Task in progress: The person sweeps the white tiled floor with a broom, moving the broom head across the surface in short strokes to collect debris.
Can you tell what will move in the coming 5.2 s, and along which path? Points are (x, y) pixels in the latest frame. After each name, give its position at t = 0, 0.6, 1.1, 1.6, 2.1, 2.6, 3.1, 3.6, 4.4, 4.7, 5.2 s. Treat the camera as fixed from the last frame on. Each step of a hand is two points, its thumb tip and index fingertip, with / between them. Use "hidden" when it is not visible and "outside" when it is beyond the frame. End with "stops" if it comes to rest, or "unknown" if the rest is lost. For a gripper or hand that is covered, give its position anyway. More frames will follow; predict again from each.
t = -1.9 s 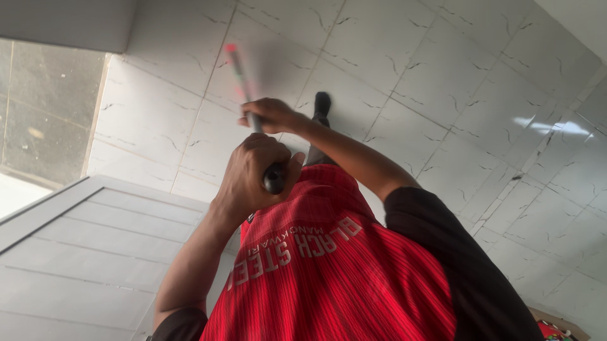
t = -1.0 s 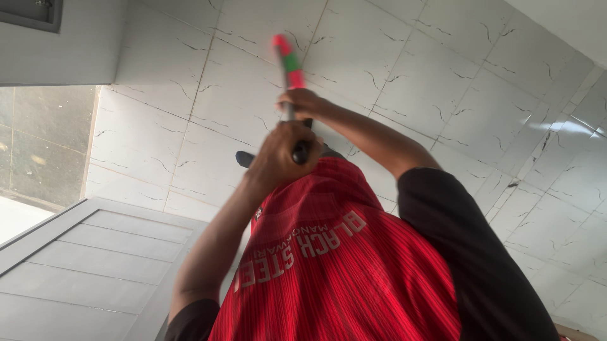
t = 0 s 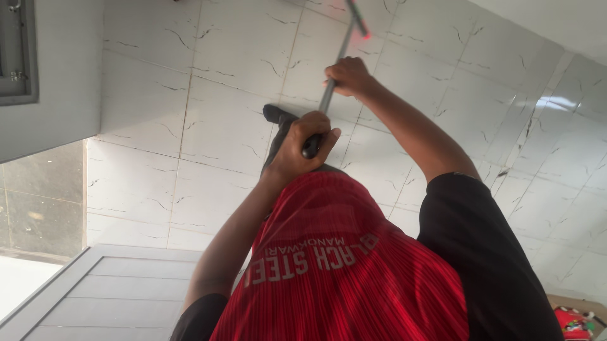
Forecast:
broom with pink and green bristles: (329, 90) (302, 50) (285, 14) outside outside outside (348, 18) (303, 16) (174, 101) (132, 103) outside
left hand: (338, 132)/(325, 142) (333, 67)/(322, 85) outside/(342, 28) outside outside outside outside (309, 14)/(306, 37) (191, 82)/(192, 112) (164, 70)/(155, 107) (132, 19)/(141, 46)
right hand: (324, 85)/(337, 83) (295, 69)/(304, 68) (278, 46)/(282, 58) outside outside outside (327, 47)/(328, 45) (301, 45)/(303, 40) (183, 119)/(198, 116) (157, 125)/(167, 119) (182, 22)/(199, 22)

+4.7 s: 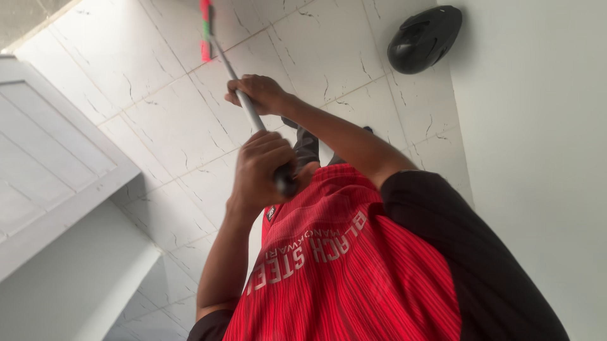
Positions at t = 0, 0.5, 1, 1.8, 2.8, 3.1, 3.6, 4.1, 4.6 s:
broom with pink and green bristles: (243, 99) (336, 64) (439, 1) (389, 34) (384, 12) outside outside (355, 39) (246, 44)
left hand: (314, 162)/(284, 174) (332, 124)/(316, 134) (468, 35)/(458, 39) (411, 62)/(405, 67) (428, 31)/(409, 41) outside/(457, 6) (456, 4)/(458, 11) (368, 45)/(359, 39) (298, 71)/(278, 92)
right hand: (228, 98)/(239, 98) (323, 61)/(333, 69) (416, 16)/(422, 10) (370, 50)/(378, 47) (351, 29)/(354, 35) outside/(405, 2) (412, 16)/(404, 13) (342, 52)/(346, 52) (237, 54)/(252, 57)

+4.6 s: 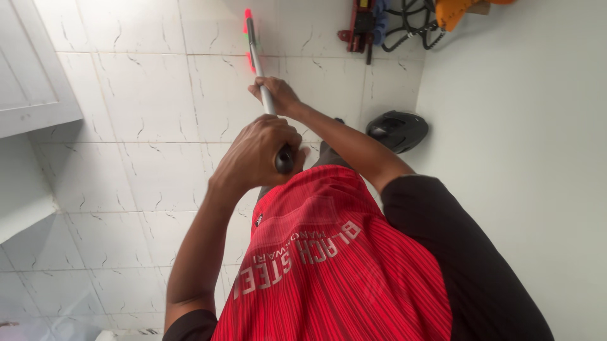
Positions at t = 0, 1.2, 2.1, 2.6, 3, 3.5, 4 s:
broom with pink and green bristles: (266, 95) outside outside (183, 99) (277, 215) (273, 223) (270, 216)
left hand: (301, 153)/(280, 161) outside outside (206, 109)/(200, 133) (273, 185)/(282, 181) (275, 234)/(277, 227) (292, 266)/(300, 260)
right hand: (250, 87)/(261, 94) outside outside (208, 105)/(213, 88) (295, 211)/(292, 201) (281, 185)/(282, 185) (267, 182)/(267, 179)

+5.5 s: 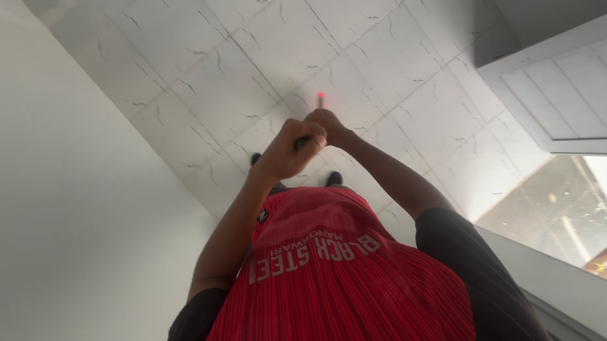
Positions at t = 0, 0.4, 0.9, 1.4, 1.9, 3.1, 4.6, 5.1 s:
broom with pink and green bristles: (321, 106) (210, 91) (300, 121) (250, 57) (315, 70) (409, 65) (484, 30) (522, 20)
left hand: (320, 140)/(312, 153) (264, 121)/(264, 123) (274, 132)/(269, 137) (254, 102)/(258, 103) (310, 93)/(307, 91) (442, 85)/(436, 78) (529, 1)/outside outside
right hand: (303, 135)/(314, 134) (223, 106)/(227, 104) (301, 129)/(307, 129) (262, 93)/(264, 90) (306, 97)/(309, 95) (378, 77)/(379, 75) (441, 53)/(439, 56) (481, 44)/(479, 58)

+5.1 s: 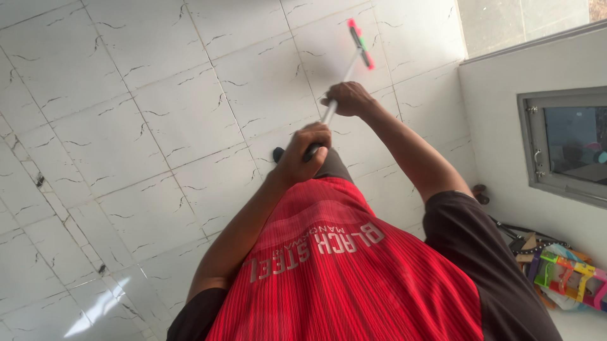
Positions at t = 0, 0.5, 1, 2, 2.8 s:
broom with pink and green bristles: (333, 104) (278, 68) (347, 6) outside outside
left hand: (323, 150)/(321, 149) (348, 73)/(327, 82) (335, 7)/(335, 9) outside outside
right hand: (323, 102)/(334, 104) (270, 83)/(275, 79) (338, 28)/(345, 32) outside outside

